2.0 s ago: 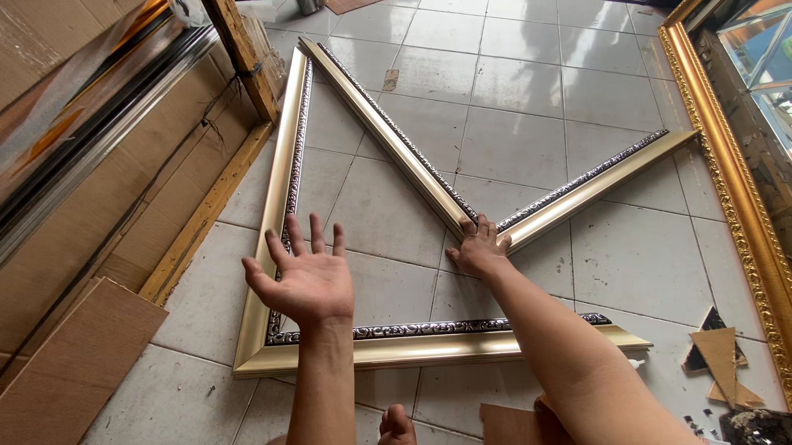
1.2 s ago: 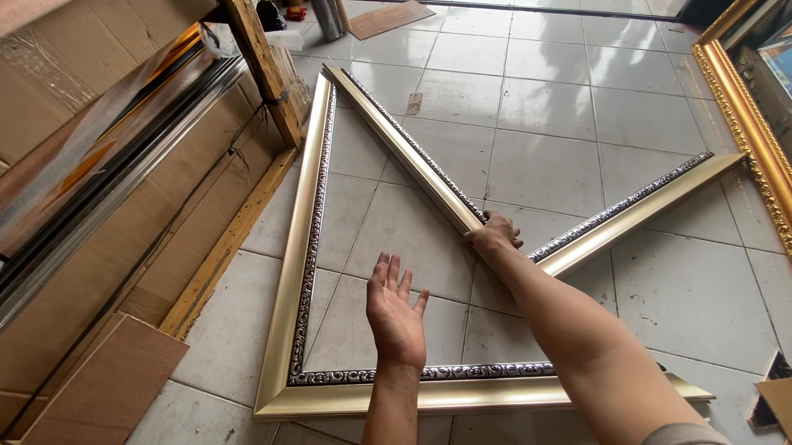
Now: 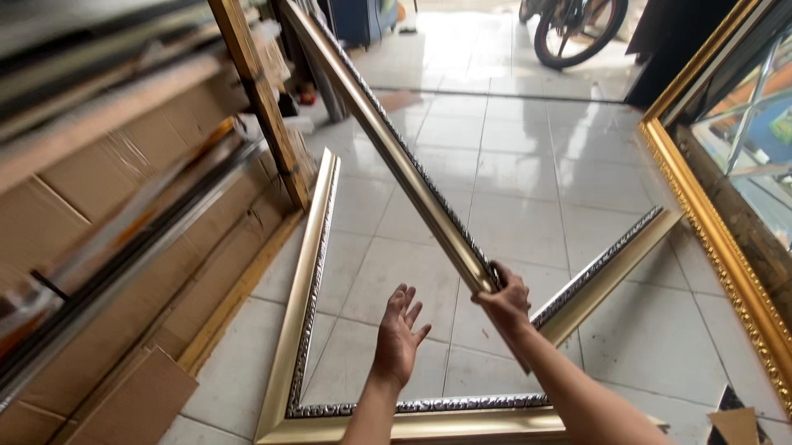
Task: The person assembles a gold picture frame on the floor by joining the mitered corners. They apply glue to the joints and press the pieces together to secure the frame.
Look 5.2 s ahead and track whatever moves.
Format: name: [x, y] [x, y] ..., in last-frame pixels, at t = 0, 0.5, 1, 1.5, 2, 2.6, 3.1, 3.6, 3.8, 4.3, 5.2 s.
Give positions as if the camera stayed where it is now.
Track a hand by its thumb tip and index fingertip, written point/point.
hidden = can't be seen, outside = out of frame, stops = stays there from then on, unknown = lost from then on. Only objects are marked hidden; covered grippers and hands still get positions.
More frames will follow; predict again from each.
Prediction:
L-shaped gold frame half: [402, 167] [413, 105] outside outside outside [556, 207] [663, 328] [647, 272] [643, 266] [646, 267] [609, 258]
L-shaped gold frame half: [445, 422] [445, 422] [445, 422] [445, 422] [445, 422] [445, 422] [416, 424] [453, 418] [457, 417] [458, 416] [388, 328]
left hand: [400, 298]/[404, 282] [464, 190]/[439, 181] [512, 163]/[484, 155] outside outside [559, 236]/[524, 169] outside/[445, 392] [420, 444]/[445, 396] [410, 435]/[447, 399] [419, 435]/[450, 409] [373, 337]/[371, 325]
right hand: [474, 298]/[493, 260] [494, 318]/[511, 263] [492, 251]/[512, 182] [538, 263]/[549, 204] [520, 144]/[522, 76] [571, 181]/[544, 198] [600, 400]/[621, 353] [661, 365]/[660, 328] [649, 372]/[655, 338] [638, 368]/[654, 377] [563, 376]/[581, 404]

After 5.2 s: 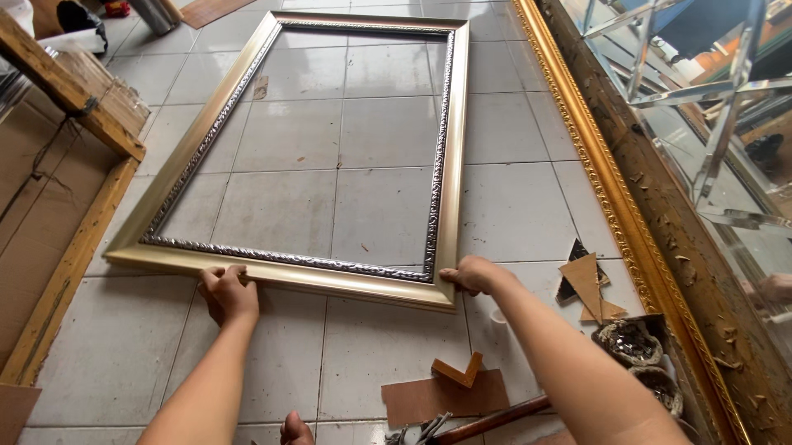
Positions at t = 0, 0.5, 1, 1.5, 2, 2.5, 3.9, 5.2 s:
L-shaped gold frame half: [452, 148] [448, 165] [456, 205] [447, 208] [437, 216] [438, 223] [446, 213] [446, 213]
L-shaped gold frame half: [272, 269] [251, 284] [229, 331] [239, 311] [248, 294] [248, 298] [251, 309] [237, 312]
rectangular plywood strip: [443, 398] [443, 398] [443, 398] [443, 398] [443, 398] [443, 398] [434, 418] [467, 387]
small L-shaped wooden corner piece: [460, 373] [460, 373] [460, 373] [460, 373] [460, 373] [460, 373] [460, 373] [539, 373]
hammer with wooden handle: [493, 420] [493, 420] [493, 420] [493, 420] [493, 420] [493, 420] [493, 420] [502, 434]
left hand: [249, 285]/[244, 273] [276, 320]/[241, 292] [396, 403]/[411, 366] [400, 392]/[378, 321] [417, 384]/[384, 315] [415, 385]/[382, 317] [414, 392]/[380, 316] [403, 387]/[380, 319]
right hand: [441, 272]/[459, 292] [410, 307]/[431, 322] [452, 378]/[456, 387] [420, 318]/[430, 344] [416, 308]/[432, 342] [416, 318]/[432, 330] [427, 386]/[425, 387] [470, 407]/[474, 396]

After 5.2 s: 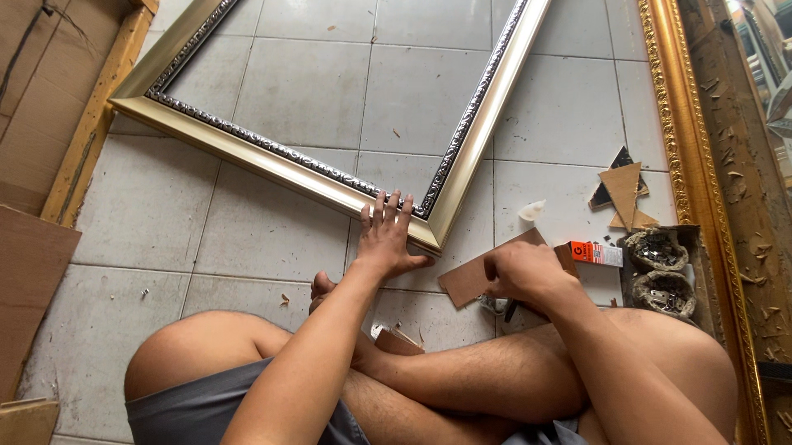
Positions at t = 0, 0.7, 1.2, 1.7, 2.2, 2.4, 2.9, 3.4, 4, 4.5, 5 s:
L-shaped gold frame half: [494, 89] [494, 89] [491, 100] [486, 108] [489, 109] [489, 107] [487, 106] [486, 110] [490, 102] stops
left hand: [425, 263]/[410, 199] [435, 264]/[413, 200] [446, 257]/[415, 198] stops
right hand: [489, 285]/[493, 277] [457, 206]/[463, 229] [442, 210]/[456, 237] [442, 204]/[460, 231] [443, 201]/[459, 232] [444, 203]/[461, 231] [443, 203]/[460, 233] [442, 206]/[460, 233] [439, 212]/[460, 232] [439, 212]/[459, 234] [447, 205]/[457, 234]

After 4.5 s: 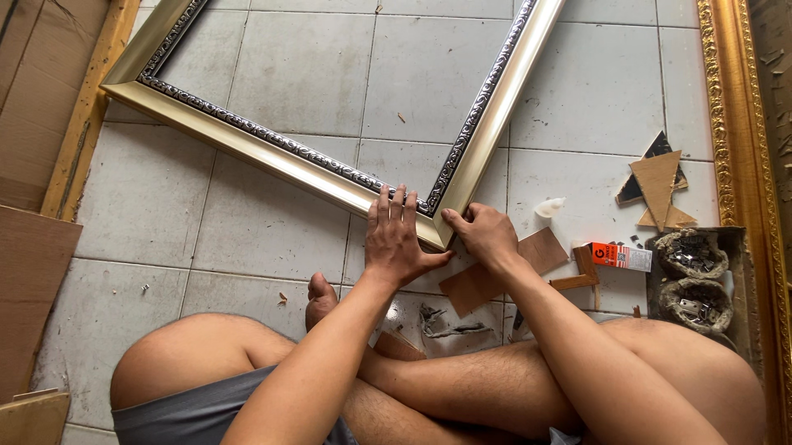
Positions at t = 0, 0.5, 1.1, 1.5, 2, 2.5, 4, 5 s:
L-shaped gold frame half: [504, 85] [502, 84] [508, 79] [507, 82] [507, 80] [509, 76] [486, 129] [496, 111]

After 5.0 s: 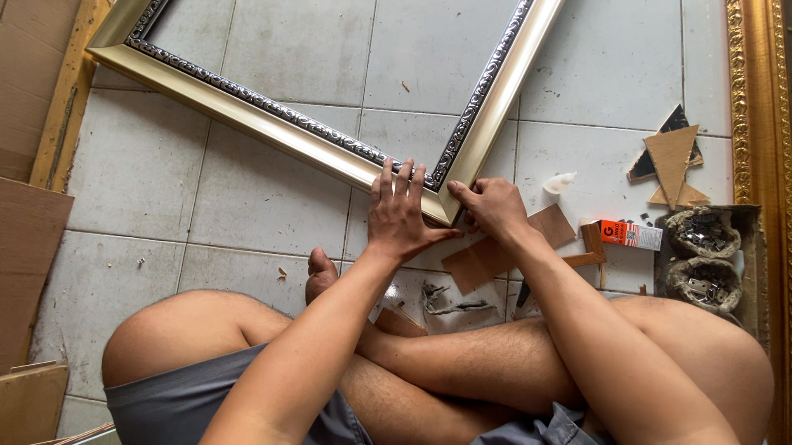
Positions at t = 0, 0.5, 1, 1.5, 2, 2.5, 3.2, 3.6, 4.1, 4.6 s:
L-shaped gold frame half: [507, 77] [510, 66] [509, 66] [508, 60] [510, 58] [510, 57] [512, 60] [512, 59] [513, 56] [518, 45]
left hand: [460, 234]/[422, 167] [439, 233]/[428, 170] [443, 231]/[429, 171] [460, 230]/[423, 168] [455, 231]/[421, 168] [455, 233]/[423, 168] [442, 231]/[427, 169] [429, 226]/[429, 169] [435, 229]/[426, 168] [459, 228]/[422, 162]

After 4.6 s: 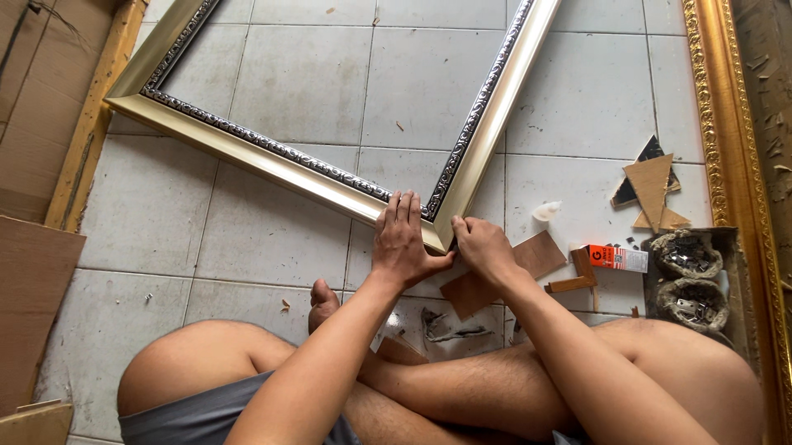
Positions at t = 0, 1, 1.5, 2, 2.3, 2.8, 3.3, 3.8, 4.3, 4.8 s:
small white glue bottle: [546, 211] [546, 214] [476, 193] [455, 209] [454, 209] [453, 212] [451, 212] [450, 212] [450, 214] [477, 197]
right hand: [455, 219]/[457, 240] [536, 235]/[559, 196] [471, 203]/[472, 178] [457, 213]/[450, 200] [455, 215]/[447, 202] [452, 218]/[447, 209] [448, 216]/[449, 211] [449, 217]/[451, 213] [451, 221]/[452, 214] [480, 208]/[480, 194]

